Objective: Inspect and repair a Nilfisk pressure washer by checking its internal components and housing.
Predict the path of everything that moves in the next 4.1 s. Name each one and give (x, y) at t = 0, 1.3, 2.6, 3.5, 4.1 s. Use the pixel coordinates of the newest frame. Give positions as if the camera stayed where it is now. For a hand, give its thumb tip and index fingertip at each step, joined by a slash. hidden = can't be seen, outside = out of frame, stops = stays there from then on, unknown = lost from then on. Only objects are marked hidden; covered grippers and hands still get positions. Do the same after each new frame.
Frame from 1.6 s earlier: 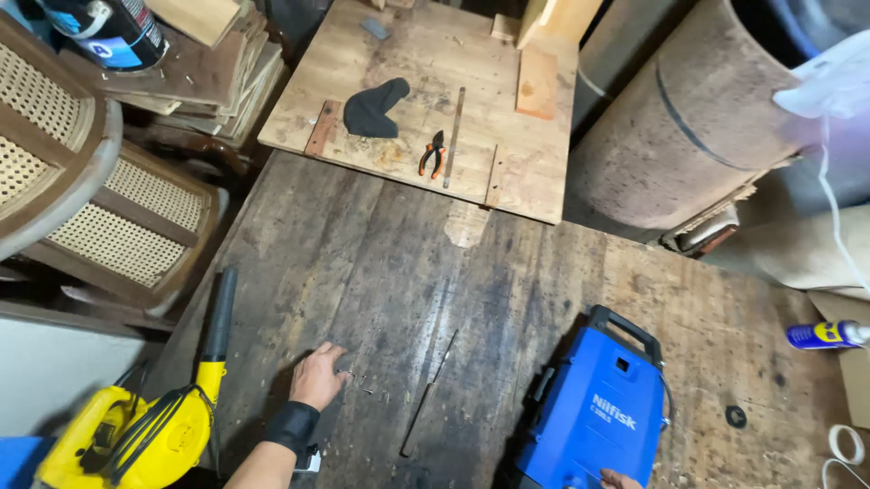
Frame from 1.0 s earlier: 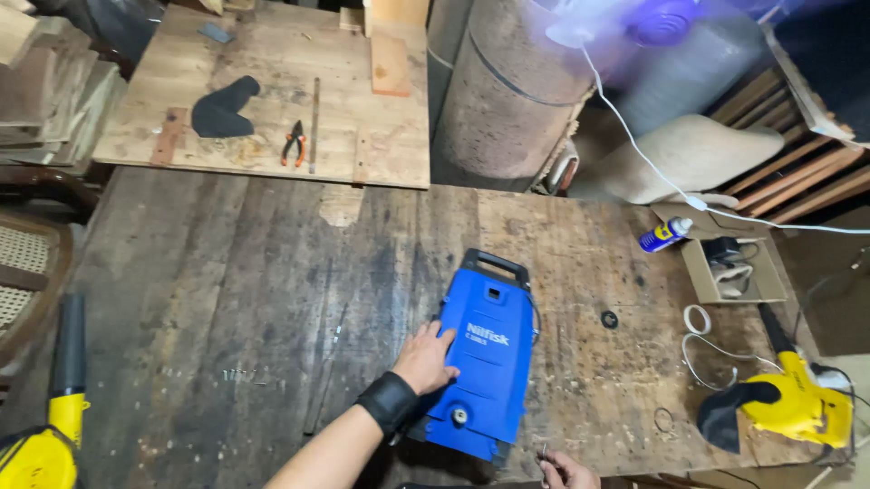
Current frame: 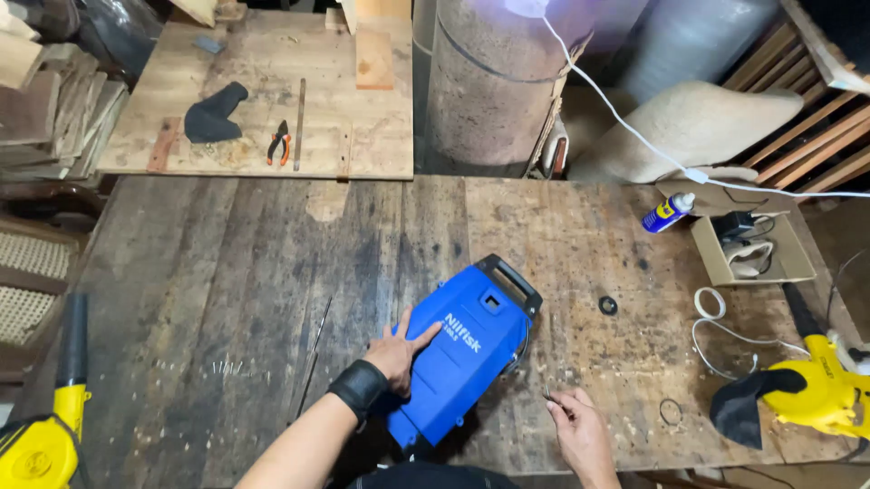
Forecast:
small metal hex key: (552, 399) (524, 346) (522, 353) (525, 352) (521, 345)
left hand: (401, 401)/(439, 322) (450, 349)/(466, 328) stops
right hand: (550, 407)/(550, 399) (528, 349)/(527, 339) (522, 357)/(525, 341) (534, 357)/(530, 348) (527, 336)/(524, 339)

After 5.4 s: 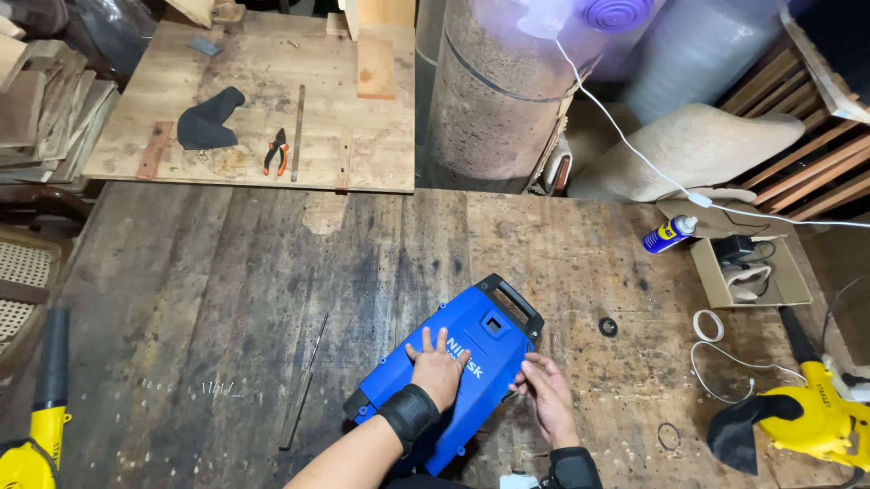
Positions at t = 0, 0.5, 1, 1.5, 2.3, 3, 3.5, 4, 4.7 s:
right hand: (532, 364)/(526, 357) (543, 368)/(529, 363) (539, 359)/(521, 364) (530, 386)/(530, 369) (528, 385)/(524, 368) (523, 375)/(520, 365) (538, 372)/(526, 375) (525, 375)/(524, 369) (531, 370)/(526, 364)

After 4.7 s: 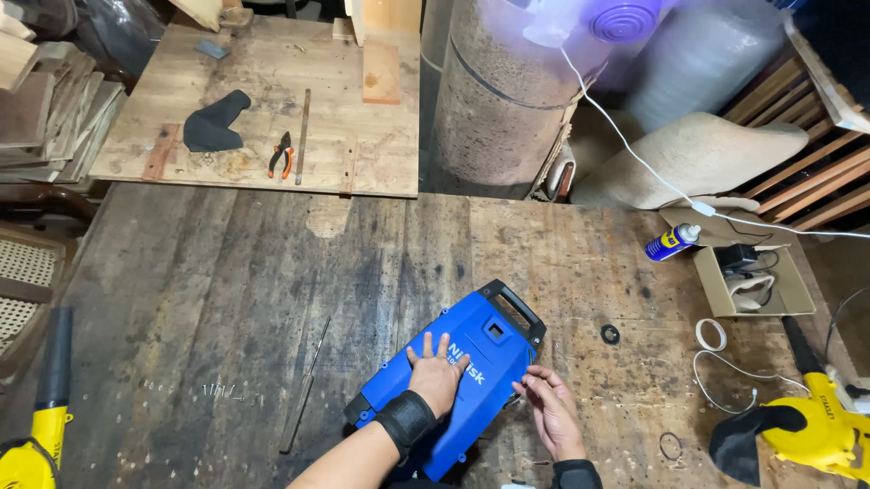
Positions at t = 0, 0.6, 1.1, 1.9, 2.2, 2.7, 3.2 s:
left hand: (449, 388)/(467, 355) (446, 397)/(467, 357) (443, 399)/(466, 355) (445, 397)/(467, 357) (445, 396)/(466, 355) (439, 406)/(465, 354) (449, 397)/(461, 356)
right hand: (533, 376)/(529, 369) (531, 374)/(524, 372) (545, 376)/(541, 373) (546, 374)/(534, 369) (542, 373)/(536, 372) (543, 376)/(543, 374) (512, 390)/(518, 383)

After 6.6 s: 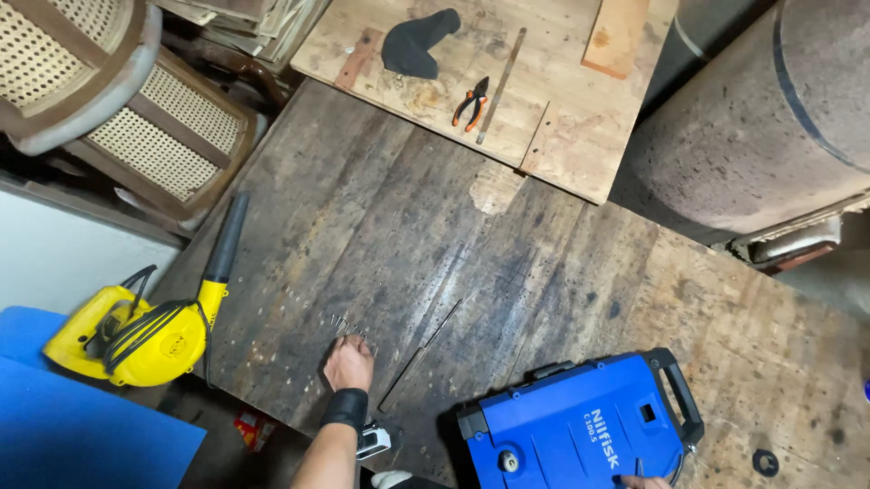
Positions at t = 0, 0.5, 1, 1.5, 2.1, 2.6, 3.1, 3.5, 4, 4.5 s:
blue Nilfisk pressure washer: (578, 428) (578, 428) (575, 466) (566, 453) (571, 456) stops
small metal hex key: hidden hidden outside (700, 464) (702, 453) (708, 464) (704, 464) (701, 456) (694, 442) (689, 441)
left hand: (362, 347)/(361, 344) (386, 359)/(379, 352) (534, 476)/(552, 393) (536, 488)/(543, 379) outside/(547, 381) stops

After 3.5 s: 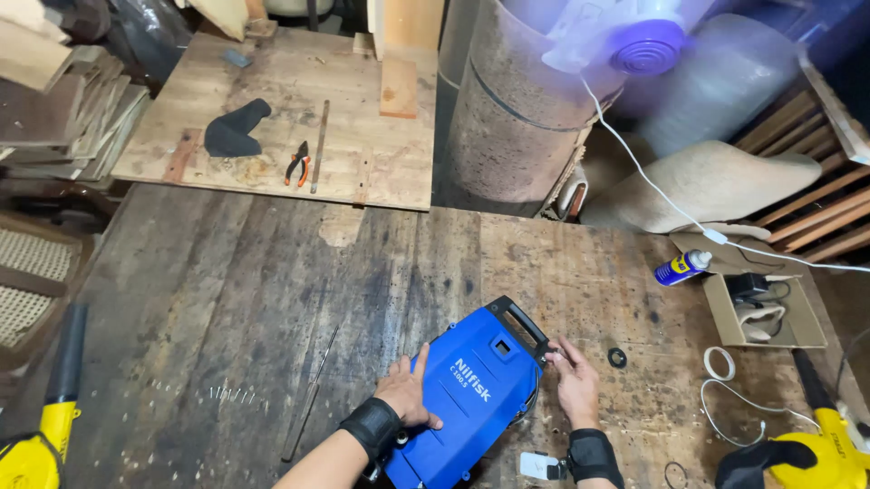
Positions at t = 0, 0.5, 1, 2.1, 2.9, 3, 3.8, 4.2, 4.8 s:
right hand: (556, 355)/(560, 338) (559, 339)/(559, 336) (556, 338)/(553, 337) (556, 345)/(558, 343) (571, 349)/(562, 339) (572, 346)/(558, 342) (566, 354)/(561, 347) (553, 344)/(552, 346) (553, 334)/(550, 338)

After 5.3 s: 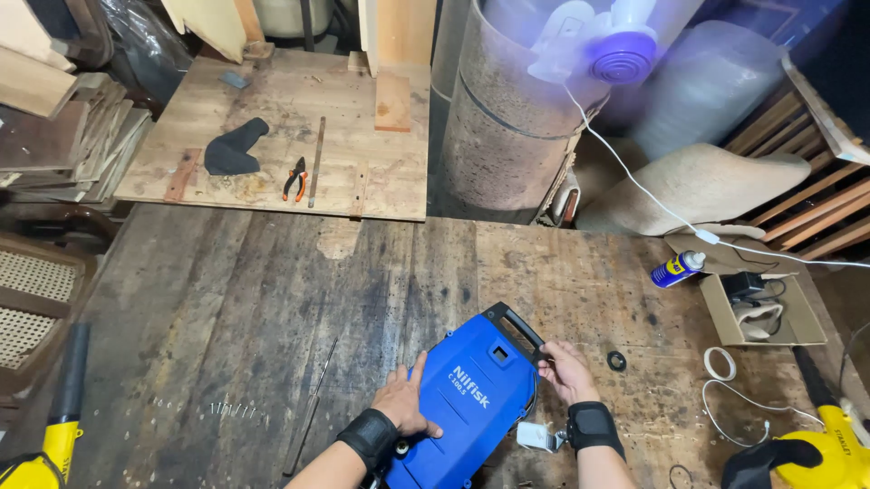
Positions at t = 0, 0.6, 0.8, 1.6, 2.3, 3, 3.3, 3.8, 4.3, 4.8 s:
blue Nilfisk pressure washer: (459, 401) (458, 400) (459, 401) (462, 403) (458, 402) (465, 403) (465, 403) (465, 403) (438, 394) (465, 409)
small metal hex key: (545, 356) (549, 353) (550, 352) (558, 359) hidden hidden (443, 409) (540, 442) (521, 441) hidden
left hand: (438, 441)/(419, 348) (437, 439)/(418, 347) (438, 439)/(418, 347) (438, 439)/(419, 347) (432, 430)/(421, 353) (409, 421)/(400, 413) (380, 420)/(379, 417) (295, 430)/(292, 427) (357, 389)/(341, 370) (418, 431)/(408, 385)
right hand: (546, 346)/(547, 345) (566, 356)/(563, 347) (570, 356)/(564, 342) (563, 347)/(559, 351) (530, 356)/(536, 360) (408, 411)/(426, 418) (434, 420)/(437, 411) (539, 448)/(536, 431) (512, 441)/(518, 445) (491, 451)/(504, 471)

